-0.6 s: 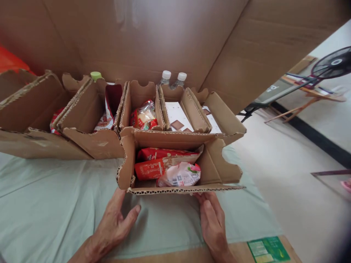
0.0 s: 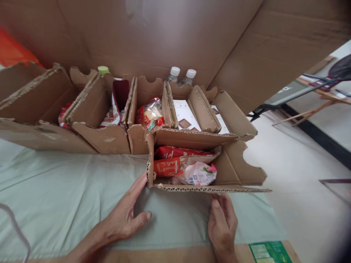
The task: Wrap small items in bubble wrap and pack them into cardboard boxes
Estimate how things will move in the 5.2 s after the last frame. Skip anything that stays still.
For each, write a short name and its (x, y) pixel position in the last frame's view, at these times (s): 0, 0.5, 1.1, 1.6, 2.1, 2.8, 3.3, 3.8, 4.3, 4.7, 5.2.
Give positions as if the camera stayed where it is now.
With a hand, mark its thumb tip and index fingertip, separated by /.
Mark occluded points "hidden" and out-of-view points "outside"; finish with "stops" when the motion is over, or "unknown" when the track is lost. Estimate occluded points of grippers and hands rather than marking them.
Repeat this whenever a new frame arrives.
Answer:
cardboard box with red and pink snack packets: (202, 164) (196, 153) stops
wide bubble wrap sheet: hidden outside outside outside (58, 228) (85, 223) (104, 220) (105, 239) (109, 233) (116, 227) (116, 220)
left hand: (148, 209)/(147, 176) (132, 255)/(139, 219) (9, 230)/(19, 214) outside unknown
right hand: (214, 198)/(215, 190) (146, 221)/(141, 210) (29, 197)/(25, 196) outside outside (123, 224)/(121, 207) outside/(138, 261) outside (139, 254)/(141, 242) (143, 235)/(147, 219) (144, 213)/(149, 199)

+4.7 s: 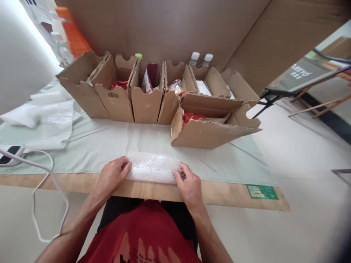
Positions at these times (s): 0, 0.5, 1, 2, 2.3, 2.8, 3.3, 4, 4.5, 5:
wide bubble wrap sheet: (154, 168) (152, 166) (157, 171) (155, 160) (155, 160) (156, 158) (153, 165) (149, 164) (159, 176) (269, 139)
left hand: (128, 164)/(128, 169) (126, 161)/(126, 153) (130, 153)/(133, 151) (144, 182)/(156, 177) (145, 180)/(151, 170) (144, 165)/(146, 157) (143, 175)/(148, 169) (143, 170)/(134, 155) (155, 175)/(148, 154) (194, 136)/(203, 118)
right hand: (174, 169)/(175, 164) (173, 160)/(175, 153) (175, 176)/(178, 160) (170, 189)/(170, 168) (162, 173)/(157, 168) (167, 176)/(164, 166) (156, 171)/(150, 168) (158, 170)/(153, 162) (164, 183)/(162, 166) (277, 145)/(265, 137)

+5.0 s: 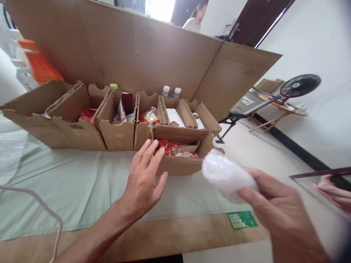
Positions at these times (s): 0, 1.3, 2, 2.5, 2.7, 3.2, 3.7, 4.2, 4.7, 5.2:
cardboard box with red and pink snack packets: (181, 151) (185, 159) (183, 152) (153, 183) (161, 139) (139, 162) (232, 179) (234, 170) (224, 134) (226, 126)
wide bubble wrap sheet: (228, 177) hidden (168, 157) (132, 191) (135, 152) (119, 178) (239, 193) (236, 179) (224, 137) hidden
left hand: (161, 172)/(167, 155) (158, 176)/(167, 175) (161, 173)/(148, 148) (131, 200)/(126, 190) (139, 179)/(126, 157) (123, 190)/(112, 172) outside/(234, 220) (169, 203)/(178, 195) (169, 205)/(179, 198) (168, 206)/(178, 199)
right hand: (234, 186)/(225, 173) (162, 155)/(160, 160) (215, 169)/(220, 158) unknown

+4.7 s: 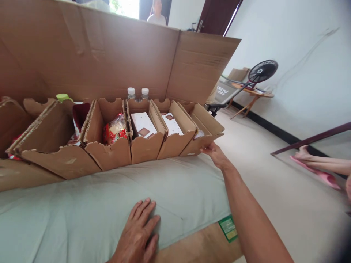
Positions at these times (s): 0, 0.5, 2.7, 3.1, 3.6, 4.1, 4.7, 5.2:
cardboard box with red and pink snack packets: (200, 130) (199, 122) stops
left hand: (149, 231)/(160, 219) (148, 231)/(159, 219) outside outside outside (36, 222)/(50, 201) outside outside
right hand: (199, 149)/(199, 140) (186, 143)/(185, 132) outside/(106, 253) outside/(78, 253) outside outside outside outside

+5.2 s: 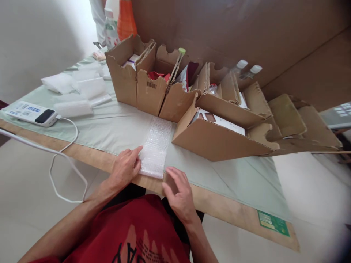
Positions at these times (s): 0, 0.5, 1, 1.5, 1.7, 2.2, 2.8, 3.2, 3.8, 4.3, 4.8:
cardboard box with white carton: (220, 130) (220, 130) (220, 130) (220, 130) (220, 130) (220, 130) (220, 130) (220, 130) (232, 135) (220, 135) (236, 135)
long bubble wrap strip: (156, 150) (154, 150) (153, 148) (152, 148) (150, 152) (148, 152) (160, 175) (238, 182) (294, 158) (286, 159) (284, 121)
white carton with brown squares: (219, 121) (219, 121) (219, 121) (219, 121) (219, 121) (219, 121) (219, 121) (219, 121) (234, 130) (229, 133) (231, 128)
left hand: (137, 160)/(143, 149) (140, 171)/(146, 163) (141, 168)/(144, 159) (143, 156)/(145, 149) (142, 166)/(146, 157) (139, 161)/(136, 149) (161, 172)/(149, 151) (193, 148)/(202, 132) (241, 118)/(233, 110) (229, 120)/(222, 114) (208, 124)/(216, 116)
right hand: (164, 181)/(163, 168) (159, 172)/(153, 168) (157, 172)/(152, 167) (158, 166)/(154, 158) (159, 166)/(154, 161) (155, 165)/(152, 157) (175, 186)/(176, 164) (257, 188)/(244, 179) (304, 162)/(289, 159) (291, 162)/(276, 159) (303, 123)/(291, 121)

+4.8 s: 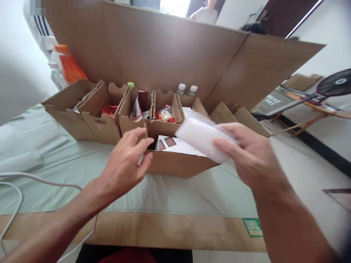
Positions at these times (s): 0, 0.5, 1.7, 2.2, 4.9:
cardboard box with white carton: (178, 155) (172, 153) (181, 150) (137, 161) (233, 137)
long bubble wrap strip: (204, 137) hidden (155, 144) (102, 159) (232, 144)
white carton with brown squares: (178, 145) (178, 145) (183, 146) (146, 159) (232, 131)
left hand: (148, 153)/(155, 143) (151, 186)/(145, 158) (158, 167)/(147, 141) (117, 187)/(111, 158) (218, 187)/(225, 166)

